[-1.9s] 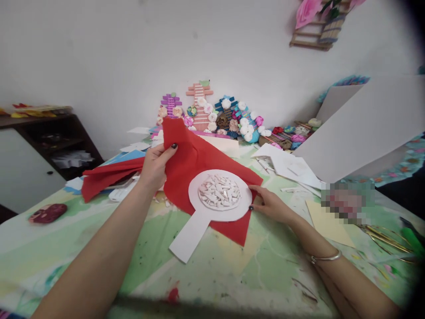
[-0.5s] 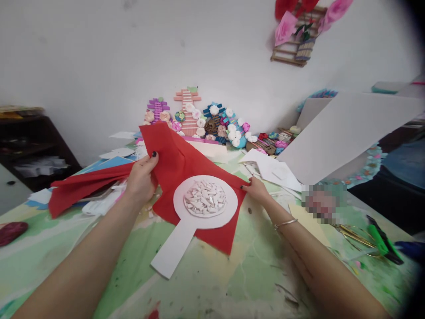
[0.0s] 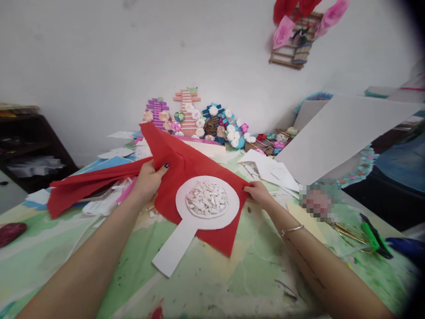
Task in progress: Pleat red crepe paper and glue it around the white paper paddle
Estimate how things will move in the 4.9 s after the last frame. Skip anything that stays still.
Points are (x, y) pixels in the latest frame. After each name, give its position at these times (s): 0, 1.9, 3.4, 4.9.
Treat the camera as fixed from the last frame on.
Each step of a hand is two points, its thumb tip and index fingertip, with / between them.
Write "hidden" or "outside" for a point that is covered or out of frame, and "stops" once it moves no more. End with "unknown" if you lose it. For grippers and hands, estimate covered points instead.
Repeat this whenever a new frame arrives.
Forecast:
red crepe paper sheet: (189, 168) (211, 171) (217, 174) (220, 173)
white paper paddle: (201, 210) (222, 205) (231, 207) (231, 207)
left hand: (174, 164)/(171, 160) (201, 143)/(200, 140) (203, 155)/(202, 147) (204, 161)/(203, 150)
right hand: (244, 190)/(245, 192) (215, 201)/(212, 201) (244, 170)/(249, 163) (239, 165)/(240, 152)

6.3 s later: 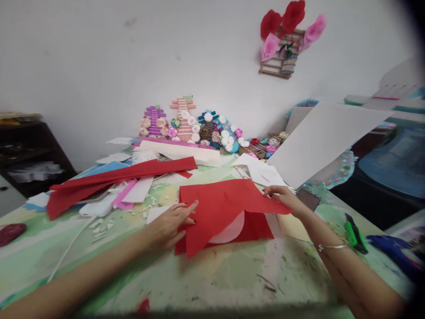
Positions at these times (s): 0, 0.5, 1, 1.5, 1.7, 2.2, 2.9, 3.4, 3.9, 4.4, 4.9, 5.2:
red crepe paper sheet: (222, 204) (215, 213) (211, 203) (206, 198) (207, 203) (207, 205) (206, 211) (212, 210) (210, 216) stops
white paper paddle: (222, 231) (175, 212) (197, 224) (200, 220) (208, 227) (180, 209) (170, 206) (167, 200) stops
left hand: (184, 226)/(196, 203) (175, 217)/(178, 205) (172, 211)/(174, 199) (171, 209)/(176, 197) (172, 210)/(175, 201) (173, 213)/(174, 204) (171, 211)/(173, 204) (168, 205)/(171, 198) (168, 205)/(171, 194) (172, 183)/(171, 187) (182, 181)/(177, 184) (181, 182)/(177, 184)
right hand: (270, 197)/(266, 197) (236, 253)/(212, 222) (216, 209)/(214, 214) (217, 201)/(208, 202) (221, 203)/(209, 203) (225, 207)/(211, 204) (216, 223)/(204, 218) (196, 240)/(200, 246) (225, 197)/(223, 197) (243, 186)/(244, 191) stops

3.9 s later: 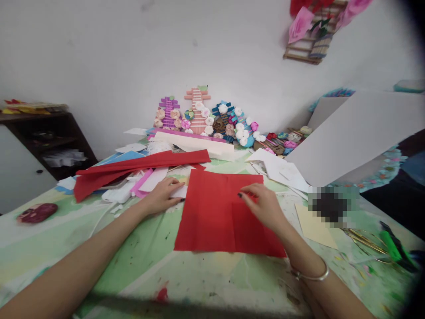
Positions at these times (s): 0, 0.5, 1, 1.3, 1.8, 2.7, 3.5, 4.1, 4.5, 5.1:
red crepe paper sheet: (226, 211) (225, 209) (227, 213) (227, 211) (228, 208) (229, 206) (228, 206) (229, 201) (223, 209) (227, 210)
left hand: (183, 197)/(186, 186) (187, 175)/(186, 179) (197, 174)/(192, 177) (196, 174)/(191, 176) (191, 178)/(189, 172) (189, 198)/(190, 189) (188, 194)/(190, 188) (188, 192)/(189, 183) (219, 181)/(221, 174) (209, 187)/(206, 178)
right hand: (243, 193)/(241, 193) (259, 183)/(261, 188) (260, 181)/(262, 184) (260, 182)/(263, 186) (266, 194)/(270, 183) (209, 246)/(207, 245) (210, 246)/(204, 241) (214, 222)/(209, 218) (226, 182)/(221, 172) (238, 188)/(241, 182)

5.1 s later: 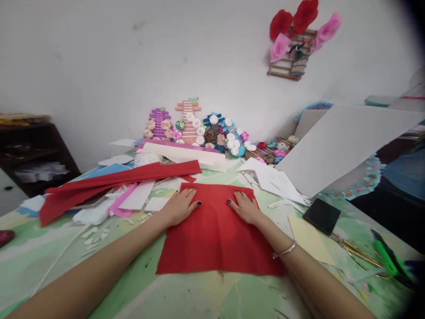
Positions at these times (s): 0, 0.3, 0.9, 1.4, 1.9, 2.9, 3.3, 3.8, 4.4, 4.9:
red crepe paper sheet: (218, 226) (217, 226) (217, 224) (217, 210) (214, 207) (211, 191) (211, 194) (211, 201) (210, 199) (214, 207)
white paper paddle: (157, 205) (157, 205) (157, 205) (157, 205) (157, 205) (157, 205) (205, 216) (212, 217) (210, 216) (210, 229)
left hand: (198, 201)/(196, 191) (178, 198)/(180, 193) (191, 211)/(182, 219) (213, 258)/(216, 243) (179, 214)/(184, 213) (180, 192)/(175, 181) (172, 209)/(175, 201) (168, 212)/(173, 202) (161, 212)/(171, 199) (163, 212)/(174, 194)
right hand: (228, 200)/(232, 193) (245, 202)/(247, 192) (225, 283)/(202, 229) (229, 234)/(213, 222) (228, 227)/(216, 222) (247, 207)/(236, 204) (247, 204)/(238, 202) (248, 203)/(240, 200) (249, 201)/(242, 198) (263, 187)/(258, 191)

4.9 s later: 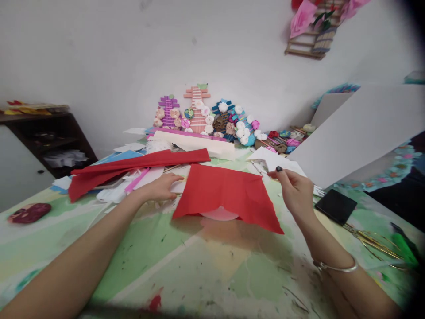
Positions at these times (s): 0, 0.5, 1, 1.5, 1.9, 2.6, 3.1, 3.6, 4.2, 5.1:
red crepe paper sheet: (224, 192) (227, 201) (228, 201) (235, 205) stops
white paper paddle: (219, 213) (180, 187) (181, 187) (189, 190) hidden hidden hidden hidden (189, 182) (189, 182)
left hand: (176, 195)/(184, 180) (186, 194)/(190, 184) (187, 193)/(191, 185) (195, 196)/(199, 183) (196, 192)/(201, 184) (197, 194)/(197, 194) (197, 194)/(201, 191) (196, 193)/(197, 196) (179, 194)/(181, 194) (169, 188)/(166, 191)
right hand: (275, 174)/(270, 177) (261, 188)/(267, 192) (263, 199)/(265, 193) (271, 200)/(270, 197) (271, 201)/(270, 198) (272, 200)/(270, 198) (272, 201)/(271, 198) (273, 200)/(270, 198) (273, 200)/(270, 198) (273, 195)/(273, 189)

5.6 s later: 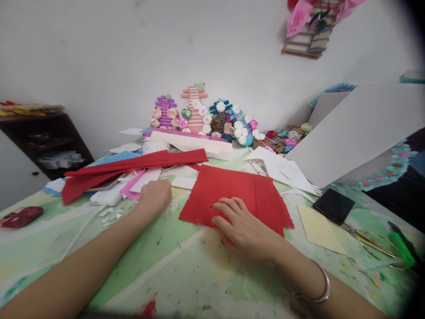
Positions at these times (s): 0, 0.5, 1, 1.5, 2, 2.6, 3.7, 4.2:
red crepe paper sheet: (234, 195) (234, 188) (235, 175) (247, 175) (247, 176) (248, 175) (251, 170) (248, 174)
white paper paddle: (184, 183) (207, 197) (219, 195) (220, 191) (219, 192) (220, 192) (224, 191) (224, 191)
left hand: (171, 189)/(170, 191) (187, 189)/(187, 177) (189, 188)/(187, 182) (193, 197)/(189, 196) (191, 198)/(187, 203) (196, 194)/(201, 198) (214, 180)/(211, 180) (204, 168)/(203, 169)
right hand: (222, 232)/(215, 225) (261, 179)/(249, 174) (259, 153)/(249, 149) (255, 153)/(244, 152) (258, 157)/(244, 154) (257, 153)/(246, 153) (260, 147)/(249, 147) (254, 160)/(247, 162)

